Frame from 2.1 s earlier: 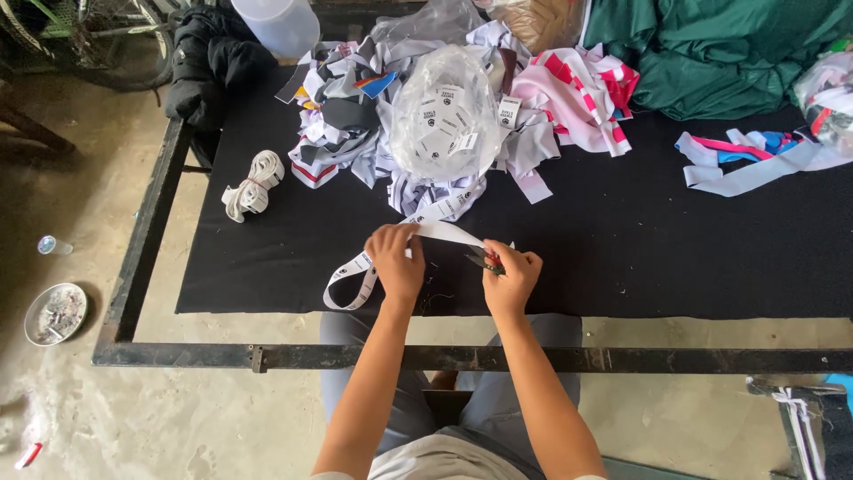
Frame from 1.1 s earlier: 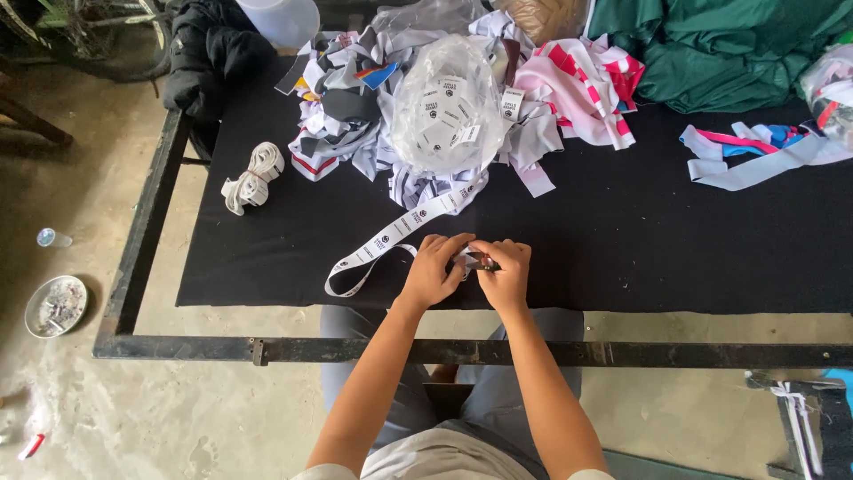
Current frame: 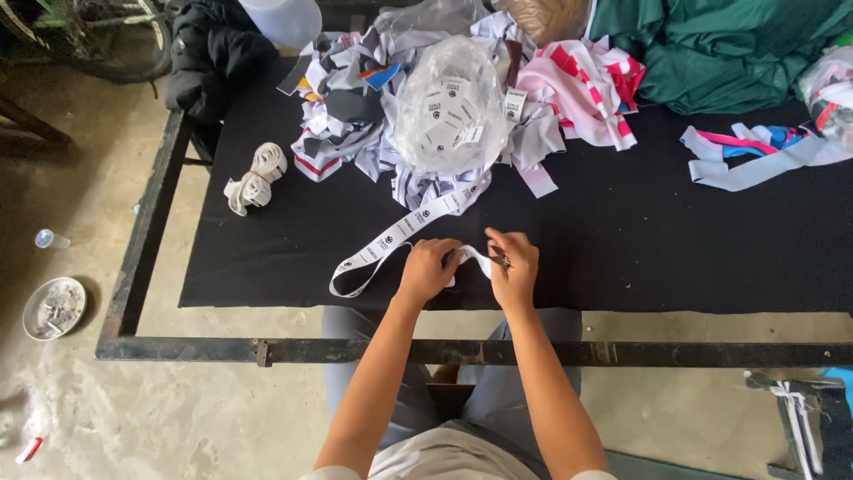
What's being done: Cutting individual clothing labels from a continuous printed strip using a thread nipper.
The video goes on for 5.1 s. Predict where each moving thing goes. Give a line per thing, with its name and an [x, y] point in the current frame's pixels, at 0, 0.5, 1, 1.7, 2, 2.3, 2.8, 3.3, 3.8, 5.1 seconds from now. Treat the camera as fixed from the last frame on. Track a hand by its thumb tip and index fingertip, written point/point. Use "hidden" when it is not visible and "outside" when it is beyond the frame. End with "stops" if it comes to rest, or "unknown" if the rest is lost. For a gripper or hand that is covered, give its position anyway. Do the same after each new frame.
red and black thread nipper: [501, 259] [466, 270] [482, 262] [552, 246] [558, 246] [567, 248] [571, 249] [570, 250] [562, 247] [516, 248]
left hand: [460, 253]/[463, 246] [435, 229]/[437, 215] [448, 244]/[453, 212] [466, 254]/[465, 249] [471, 262]/[468, 255] [470, 262]/[467, 257] [471, 272]/[472, 262] [470, 265]/[473, 258] [458, 249]/[461, 244] [466, 257]/[465, 226]
right hand: [491, 241]/[484, 231] [451, 260]/[445, 230] [465, 253]/[452, 227] [530, 235]/[528, 212] [535, 236]/[535, 213] [542, 237]/[544, 214] [541, 238]/[547, 221] [538, 238]/[547, 222] [532, 240]/[541, 223] [491, 247]/[490, 221]

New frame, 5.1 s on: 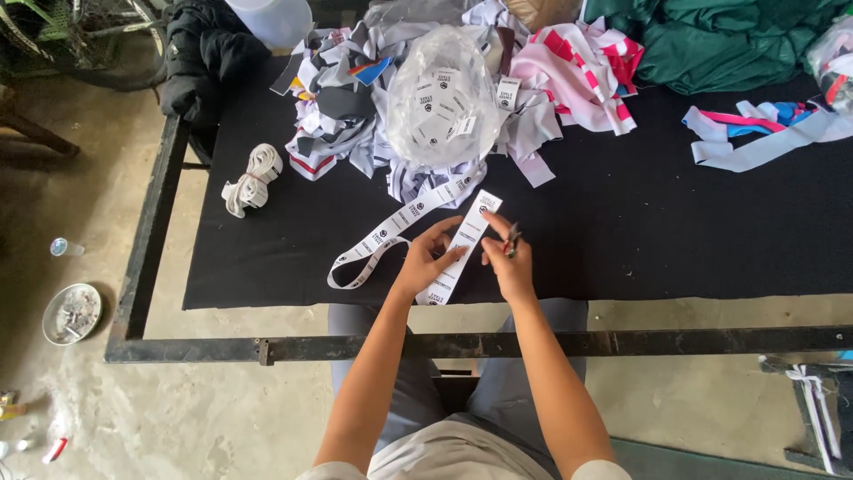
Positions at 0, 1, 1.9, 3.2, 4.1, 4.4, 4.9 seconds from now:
red and black thread nipper: [512, 240] [497, 230] [479, 244] stops
right hand: [486, 240]/[484, 214] [499, 251]/[501, 230] [472, 238]/[469, 243] stops

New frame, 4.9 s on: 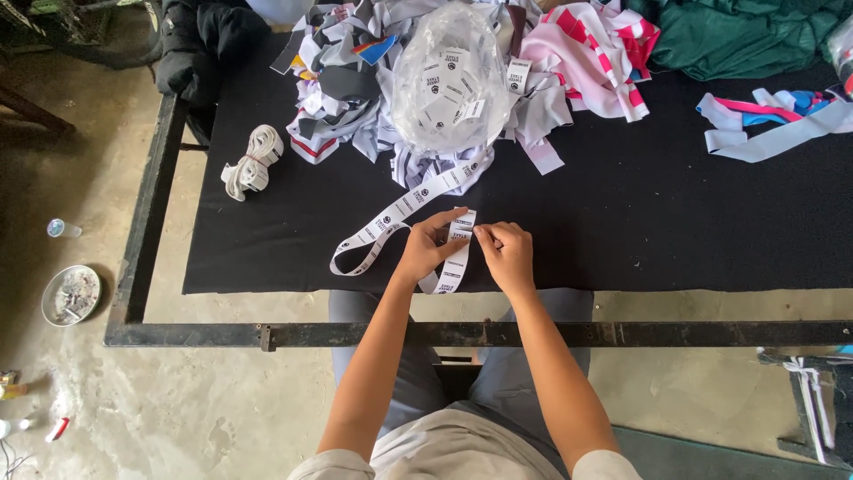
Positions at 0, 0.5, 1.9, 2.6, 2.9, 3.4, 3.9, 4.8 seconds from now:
red and black thread nipper: [482, 235] [483, 234] [482, 235] [500, 228] [489, 236] [523, 228] [510, 231] [486, 234]
single white clothing label: hidden hidden hidden [457, 209] [467, 216] [504, 213] [490, 218] [469, 225]
right hand: [476, 227]/[476, 232] [476, 228]/[476, 232] [471, 229]/[474, 238] [492, 221]/[487, 224] [467, 233]/[476, 223] [503, 219]/[509, 223] [488, 224]/[497, 227] [463, 240]/[470, 221]

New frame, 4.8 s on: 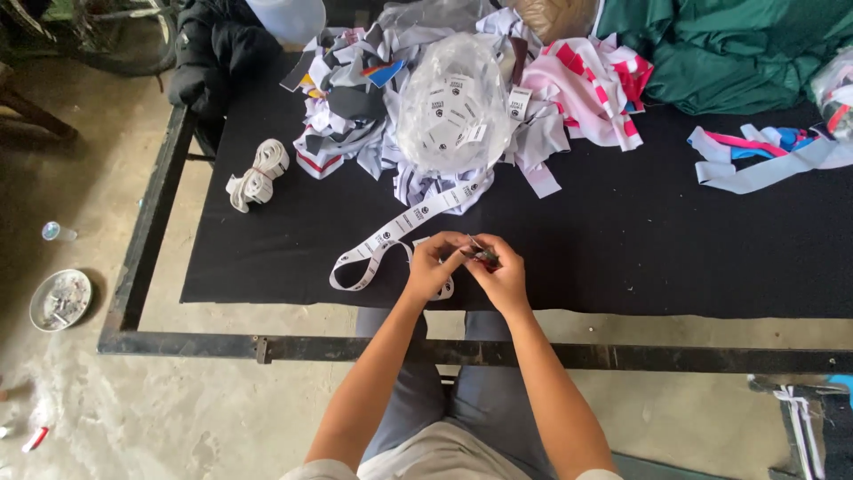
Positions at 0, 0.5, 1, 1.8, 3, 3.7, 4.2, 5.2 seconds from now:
red and black thread nipper: [485, 255] [495, 250] [494, 247] [480, 241] [468, 246] stops
single white clothing label: [469, 245] [473, 246] [465, 251] [446, 246] stops
left hand: [469, 248]/[468, 241] [470, 246]/[473, 244] [459, 240]/[462, 247] [455, 236]/[460, 239] [453, 248]/[454, 252] [454, 248]/[454, 253] [456, 250]/[457, 254] [460, 252]/[461, 255]
right hand: [463, 259]/[470, 241] [472, 249]/[478, 248] [473, 252]/[482, 244] stops

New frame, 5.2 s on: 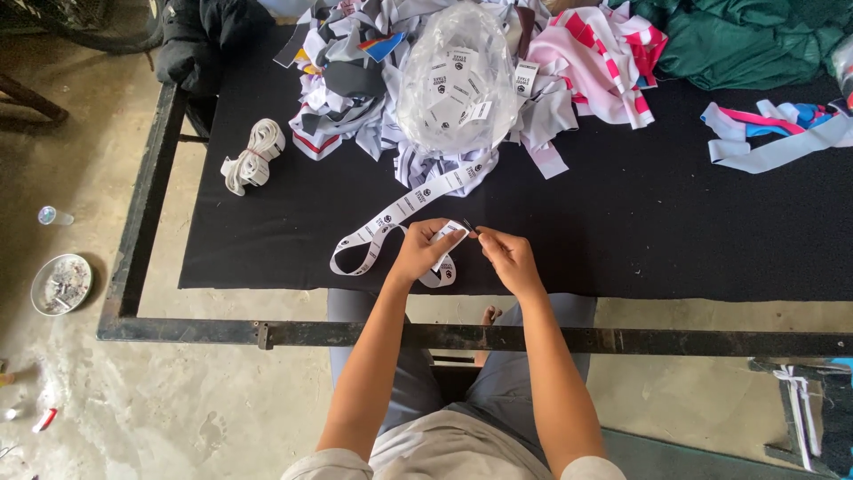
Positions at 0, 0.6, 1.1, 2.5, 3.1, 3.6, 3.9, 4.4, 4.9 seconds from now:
red and black thread nipper: [472, 231] [471, 234] [470, 235] [483, 224] [482, 191] [477, 184] [478, 192] [479, 196] [518, 132]
single white clothing label: [450, 235] [449, 234] [449, 235] [453, 234] [456, 221] [459, 226] [461, 234] [460, 234] [473, 158]
left hand: [464, 234]/[465, 238] [462, 232]/[462, 237] [461, 233]/[462, 236] [466, 228]/[470, 228] [461, 221]/[462, 199] [465, 228]/[459, 196] [469, 230]/[464, 197] [472, 235]/[466, 203] [457, 217]/[443, 189]
right hand: [480, 237]/[474, 230] [476, 240]/[473, 230] [476, 239]/[473, 232] [486, 234]/[477, 233] [466, 202]/[465, 202] [461, 211]/[459, 205] [463, 220]/[461, 212] [467, 223]/[468, 220] [494, 143]/[504, 142]

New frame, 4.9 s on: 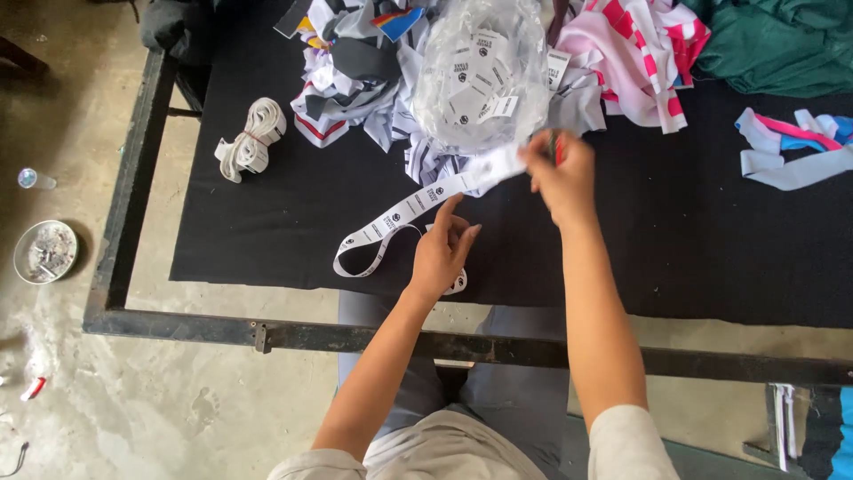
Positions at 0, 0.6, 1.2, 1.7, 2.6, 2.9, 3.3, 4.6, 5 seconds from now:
white printed label strip: [367, 235] [367, 235] [364, 232] [371, 238] [376, 249] [371, 255] [361, 257] [373, 235] [374, 232]
red and black thread nipper: [554, 148] [503, 84] [548, 188] [577, 228] stops
single white clothing label: [496, 165] [476, 83] hidden hidden hidden hidden hidden hidden hidden
left hand: [474, 230]/[460, 198] [477, 236]/[476, 216] [454, 244]/[466, 231] [451, 247]/[452, 226] [519, 288]/[514, 229] [519, 298]/[519, 290] [467, 279]/[476, 258] [506, 267]/[500, 232] [491, 267]/[488, 238]
right hand: [520, 150]/[532, 151] [478, 91]/[484, 87] [542, 199]/[551, 197] [514, 241]/[512, 241] [525, 235]/[526, 226] [547, 234]/[538, 223] [572, 230]/[564, 216] [511, 239]/[508, 227] [502, 242]/[499, 236]

